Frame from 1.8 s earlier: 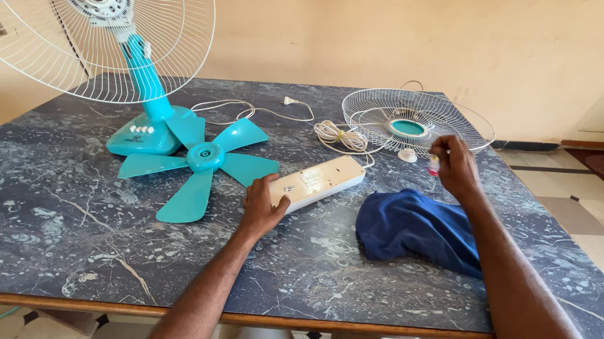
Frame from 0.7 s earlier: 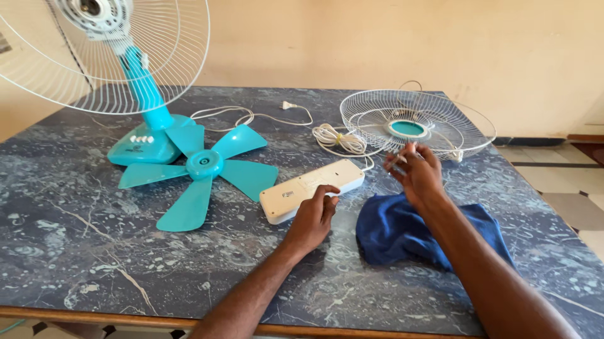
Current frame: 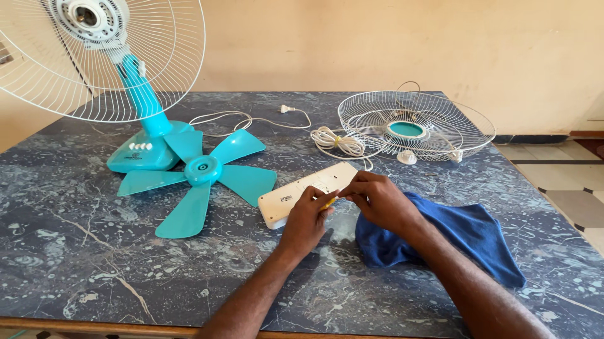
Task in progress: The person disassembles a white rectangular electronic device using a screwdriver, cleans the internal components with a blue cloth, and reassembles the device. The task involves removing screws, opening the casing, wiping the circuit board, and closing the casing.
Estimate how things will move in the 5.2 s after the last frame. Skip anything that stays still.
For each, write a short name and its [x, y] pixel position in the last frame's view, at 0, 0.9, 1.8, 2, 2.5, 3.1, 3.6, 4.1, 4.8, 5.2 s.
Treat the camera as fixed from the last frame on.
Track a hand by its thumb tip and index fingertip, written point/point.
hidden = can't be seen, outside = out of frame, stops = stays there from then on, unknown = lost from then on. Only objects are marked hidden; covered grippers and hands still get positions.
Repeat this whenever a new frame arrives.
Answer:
red and yellow screwdriver: [333, 201] [338, 204] [365, 172] [352, 181] [336, 198] [328, 199] [324, 196] [322, 202] [318, 190] [312, 184]
left hand: [333, 210]/[339, 192] [336, 213]/[336, 202] [315, 216]/[292, 184] [312, 225]/[293, 179] [298, 220]/[286, 188] [302, 218]/[289, 190] [301, 217]/[289, 188] [301, 217]/[290, 188] [301, 226]/[291, 186] [301, 224]/[288, 185]
right hand: [349, 196]/[340, 193] [350, 197]/[351, 198] [362, 176]/[363, 166] [353, 186]/[354, 175] [337, 202]/[339, 193] [328, 204]/[333, 196] [321, 202]/[327, 193] [319, 207]/[326, 199] [316, 194]/[326, 197] [329, 192]/[312, 183]

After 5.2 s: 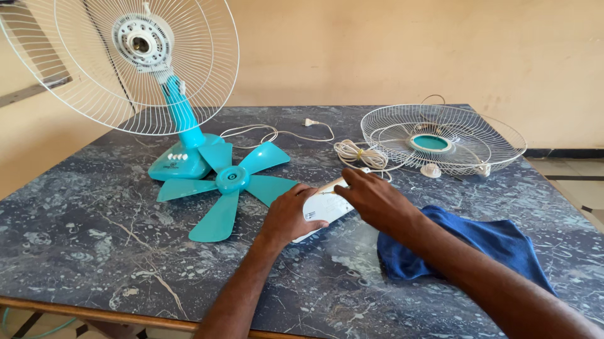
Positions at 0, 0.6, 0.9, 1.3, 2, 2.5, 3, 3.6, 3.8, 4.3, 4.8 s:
white power strip: [329, 204] [329, 206] [335, 216] stops
red and yellow screwdriver: [339, 189] [330, 187] [332, 187] [324, 186] [319, 180] [323, 178] [324, 179] [317, 176] [297, 192] [287, 197] [289, 200]
left hand: [327, 229]/[315, 190] [330, 227]/[315, 192] [332, 233]/[318, 208] [327, 193]/[329, 189] [326, 189]/[325, 184] [328, 189]/[328, 182] [332, 191]/[326, 183] [316, 190]/[318, 184] [298, 203]/[302, 197] [288, 209]/[291, 199] [297, 210]/[292, 201]
right hand: [356, 197]/[339, 188] [333, 194]/[327, 179] [331, 181]/[333, 177] [330, 186]/[323, 180] [317, 172]/[313, 157] [322, 168]/[319, 148] [322, 166]/[321, 150] [313, 168]/[321, 150] [290, 186]/[303, 167] [280, 193]/[286, 171] [286, 189]/[274, 181]

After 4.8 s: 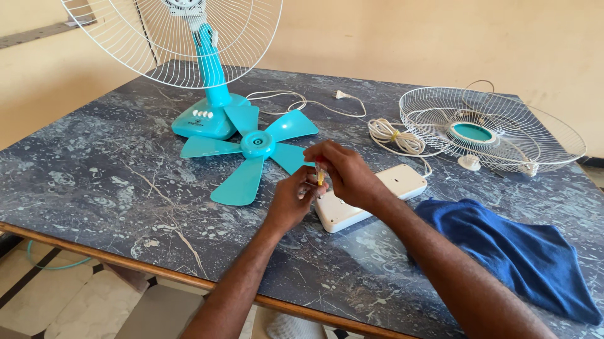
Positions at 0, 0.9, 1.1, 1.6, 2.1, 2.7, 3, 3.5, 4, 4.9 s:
white power strip: [372, 198] [373, 201] [374, 201] [341, 194] stops
red and yellow screwdriver: [321, 175] [326, 178] [326, 180] [326, 178] [331, 180] [399, 136] [390, 137] [384, 130] [380, 134] [384, 136]
left hand: [326, 187]/[321, 177] [339, 227]/[335, 197] [338, 226]/[335, 197] [328, 193]/[331, 188] [344, 206]/[334, 188] [333, 189]/[324, 153] [378, 140]/[383, 142] [380, 139]/[383, 144] [381, 145]/[386, 143] [383, 148]/[384, 149]
right hand: [320, 163]/[310, 154] [320, 176]/[323, 150] [321, 176]/[320, 155] [324, 176]/[310, 152] [327, 171]/[324, 154] [402, 122]/[409, 110] [389, 124]/[395, 111] [383, 120]/[387, 106] [381, 126]/[374, 115] [388, 123]/[381, 115]

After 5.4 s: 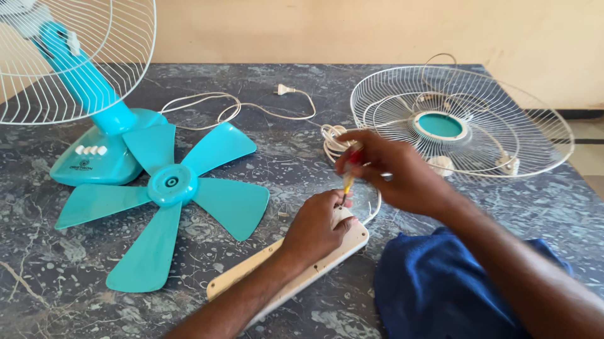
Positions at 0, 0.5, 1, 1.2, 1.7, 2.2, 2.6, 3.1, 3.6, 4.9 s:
white power strip: [293, 266] [283, 249] [276, 236] [276, 237] stops
red and yellow screwdriver: [350, 175] [369, 162] [377, 190] [379, 188] [375, 195] [363, 198] [364, 185] [356, 183] [350, 184] [357, 179]
left hand: [356, 221]/[345, 200] [352, 252]/[337, 193] [347, 245]/[343, 188] [347, 245]/[343, 188] [346, 246]/[342, 189] [345, 240]/[342, 188] [344, 241]/[336, 185] [345, 241]/[338, 185] [343, 243]/[334, 187] [344, 243]/[333, 187]
right hand: [357, 170]/[341, 141] [378, 156]/[375, 133] [379, 192]/[396, 171] [378, 194]/[395, 175] [369, 206]/[383, 185] [357, 207]/[361, 189] [370, 193]/[361, 178] [362, 193]/[347, 168] [360, 200]/[345, 170] [371, 184]/[357, 165]

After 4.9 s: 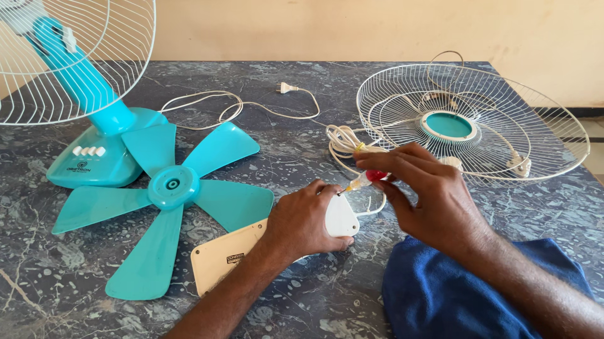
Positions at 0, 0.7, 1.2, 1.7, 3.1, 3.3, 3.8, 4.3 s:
white power strip: [277, 243] [277, 243] [278, 242] [283, 250] stops
red and yellow screwdriver: [362, 181] [357, 186] [362, 185] [370, 175] [377, 217] [372, 217] [381, 223] [394, 226]
left hand: [348, 246]/[336, 188] [349, 246]/[336, 189] [351, 246]/[334, 190] [355, 250]/[337, 197] [352, 249]/[340, 194] [351, 249]/[340, 194] [352, 250]/[342, 195] [351, 247]/[346, 196]
right hand: [377, 186]/[363, 167] [368, 201]/[363, 181] [369, 191]/[372, 174] [379, 168]/[378, 144] [368, 215]/[382, 198] [374, 220]/[383, 207] [380, 227]/[399, 217] [391, 222]/[411, 220]

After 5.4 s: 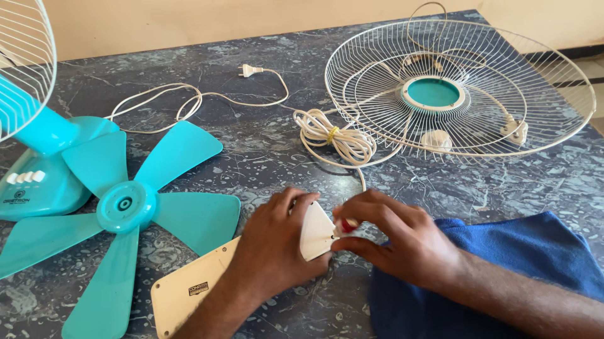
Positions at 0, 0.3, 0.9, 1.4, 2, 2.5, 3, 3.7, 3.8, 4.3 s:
white power strip: [248, 268] [252, 269] [253, 269] [253, 267] [260, 276] [252, 269] [253, 266] stops
red and yellow screwdriver: [343, 228] [340, 214] [339, 218] [336, 216] [337, 214] [309, 278] [300, 274] [281, 263] [290, 253] [301, 271]
left hand: [325, 257]/[312, 196] [328, 252]/[305, 202] [330, 261]/[308, 207] [335, 263]/[306, 209] [263, 310]/[258, 222] [263, 314]/[253, 236] [266, 312]/[251, 229] stops
right hand: [338, 248]/[340, 210] [334, 230]/[335, 183] [352, 248]/[318, 199] [337, 264]/[314, 197] [329, 228]/[320, 181] [308, 282]/[323, 246] [303, 281]/[308, 247] [286, 274]/[280, 240] [288, 268]/[297, 222] [304, 280]/[306, 253]

